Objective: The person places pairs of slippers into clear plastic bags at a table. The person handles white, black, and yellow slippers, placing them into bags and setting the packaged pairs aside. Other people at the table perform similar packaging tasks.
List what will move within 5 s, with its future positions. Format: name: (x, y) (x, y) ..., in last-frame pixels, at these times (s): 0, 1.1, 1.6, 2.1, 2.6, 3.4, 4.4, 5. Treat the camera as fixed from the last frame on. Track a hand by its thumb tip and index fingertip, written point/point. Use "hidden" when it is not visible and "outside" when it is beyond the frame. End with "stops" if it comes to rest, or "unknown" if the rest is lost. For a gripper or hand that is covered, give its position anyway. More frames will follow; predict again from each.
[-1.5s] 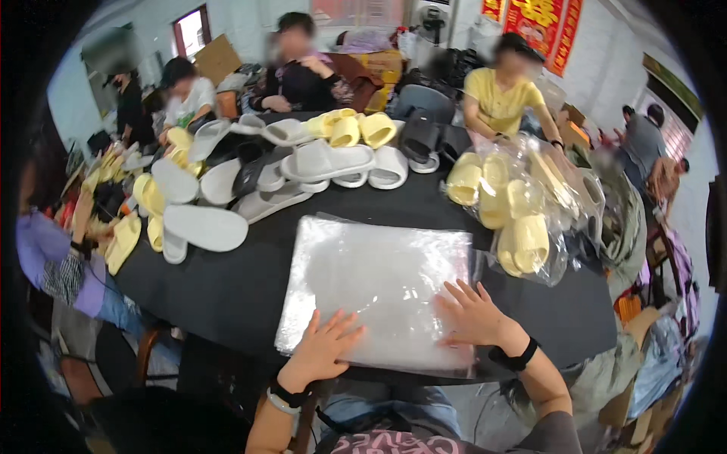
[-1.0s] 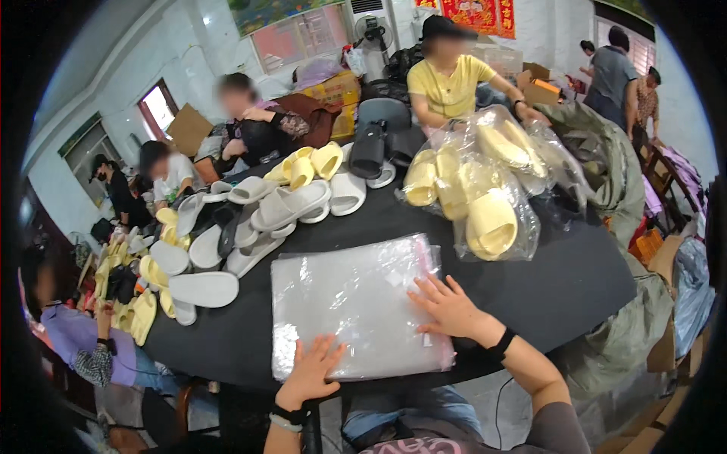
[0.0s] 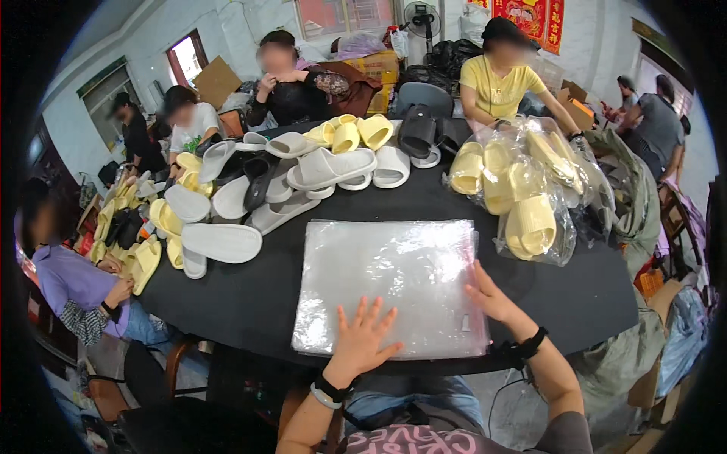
pair of yellow slippers: (530, 221) (517, 209) (404, 260) (387, 284) (387, 284) (387, 284) (388, 280) (391, 280)
clear plastic bag: (535, 225) (526, 194) (414, 264) (399, 284) (399, 284) (399, 284) (400, 282) (408, 284)
left hand: (401, 347)/(392, 311) (402, 346)/(391, 312) (403, 346)/(391, 315) (393, 351)/(372, 320) (393, 348)/(382, 322) (393, 347)/(382, 321) (369, 334)/(368, 322) (377, 340)/(369, 324)
right hand: (465, 289)/(472, 261) (560, 137)/(561, 140) (455, 272)/(449, 270) (620, 416)/(590, 433) (640, 422)/(622, 439) (643, 421)/(630, 429) (465, 274)/(464, 262) (482, 347)/(479, 329)

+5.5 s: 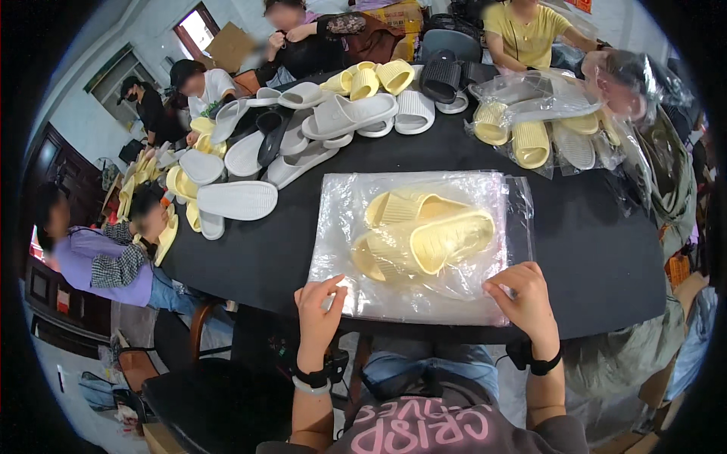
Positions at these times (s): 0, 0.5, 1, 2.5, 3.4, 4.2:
pair of yellow slippers: (420, 235) (409, 242) (404, 238) (449, 245) (451, 263) (429, 256)
clear plastic bag: (432, 245) (420, 253) (423, 248) (435, 250) hidden (419, 245)
left hand: (342, 292)/(339, 280) (322, 309)/(321, 305) (353, 275)/(343, 252) (374, 283)/(351, 259) (354, 280)/(331, 253) (324, 260)/(309, 241)
right hand: (487, 289)/(491, 282) (527, 320)/(508, 325) (450, 246)/(426, 205) (460, 262)/(457, 255) (495, 310)/(490, 295) (511, 273)/(526, 241)

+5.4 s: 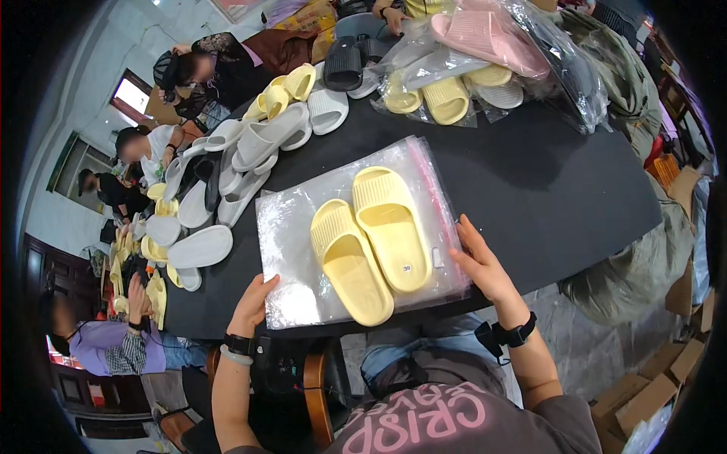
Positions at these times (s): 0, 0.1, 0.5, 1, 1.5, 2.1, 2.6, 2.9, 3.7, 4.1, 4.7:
stack of clear plastic bags: (359, 236) (361, 236) (360, 233) (357, 232) (360, 243) (370, 255) (378, 249) (378, 251) (370, 254) stops
pair of yellow slippers: (371, 244) (371, 244) (370, 243) (365, 240) (375, 249) (382, 263) (383, 256) (383, 258) (357, 252) (284, 258) (168, 182)
left hand: (276, 276)/(281, 276) (274, 279)/(281, 279) (277, 283)/(290, 284) (274, 290)/(281, 289) (290, 304)/(301, 295) (284, 265)/(268, 237) (315, 239)/(298, 212) (310, 241)/(292, 214) (370, 259)/(352, 241) (290, 261)/(279, 249) (171, 181)/(166, 178)
right hand: (450, 252)/(462, 217) (453, 250)/(464, 216) (450, 255)/(462, 229) (484, 256)/(462, 254) (465, 270)/(475, 218) (491, 283)/(486, 253) (433, 220)/(426, 196) (433, 214)/(424, 199) (434, 228)/(421, 205) (436, 230)/(423, 206) (441, 233)/(428, 208)

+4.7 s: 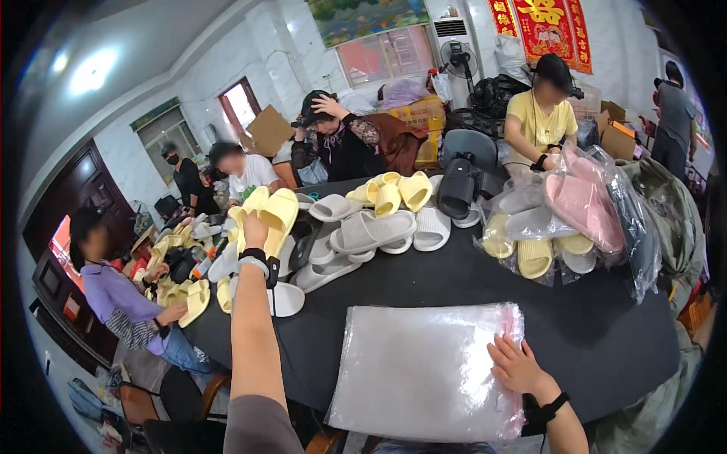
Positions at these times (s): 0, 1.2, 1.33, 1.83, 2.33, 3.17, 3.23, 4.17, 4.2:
pair of yellow slippers: (266, 220) (268, 238) stops
black slippers in a clear bag: (636, 229) (636, 229) (636, 229) (636, 229) (634, 236) (453, 390) (434, 381) (432, 364) (433, 365)
left hand: (268, 220)/(262, 213) (360, 358)/(346, 333) (361, 369)/(343, 338) (427, 417)/(425, 387) (428, 418)/(426, 387) (436, 427)/(430, 386) (434, 427)/(429, 387) (398, 418)/(394, 393) (392, 417)/(388, 390)
right hand: (494, 369)/(491, 346) (506, 376)/(522, 343) (506, 375)/(523, 345) (528, 361)/(540, 327) (637, 246)/(637, 238) (526, 321)/(521, 322) (488, 320)/(486, 330) (497, 422)/(510, 396) (496, 423)/(510, 395)

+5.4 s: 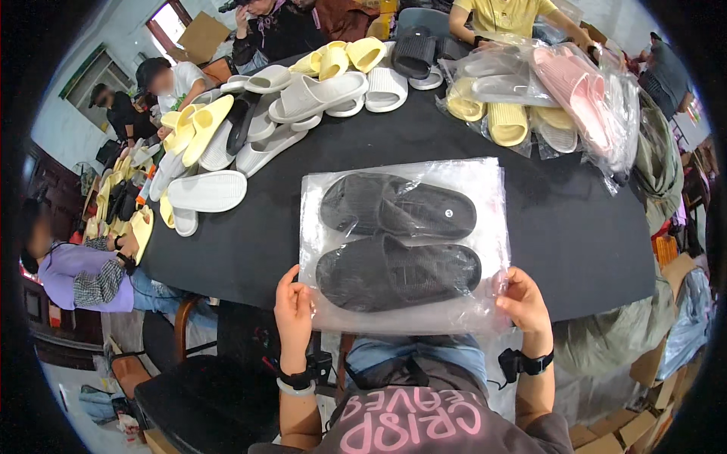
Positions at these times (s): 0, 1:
left hand: (306, 290)/(297, 268) (330, 268)/(320, 242)
right hand: (497, 302)/(501, 277) (470, 256)/(476, 227)

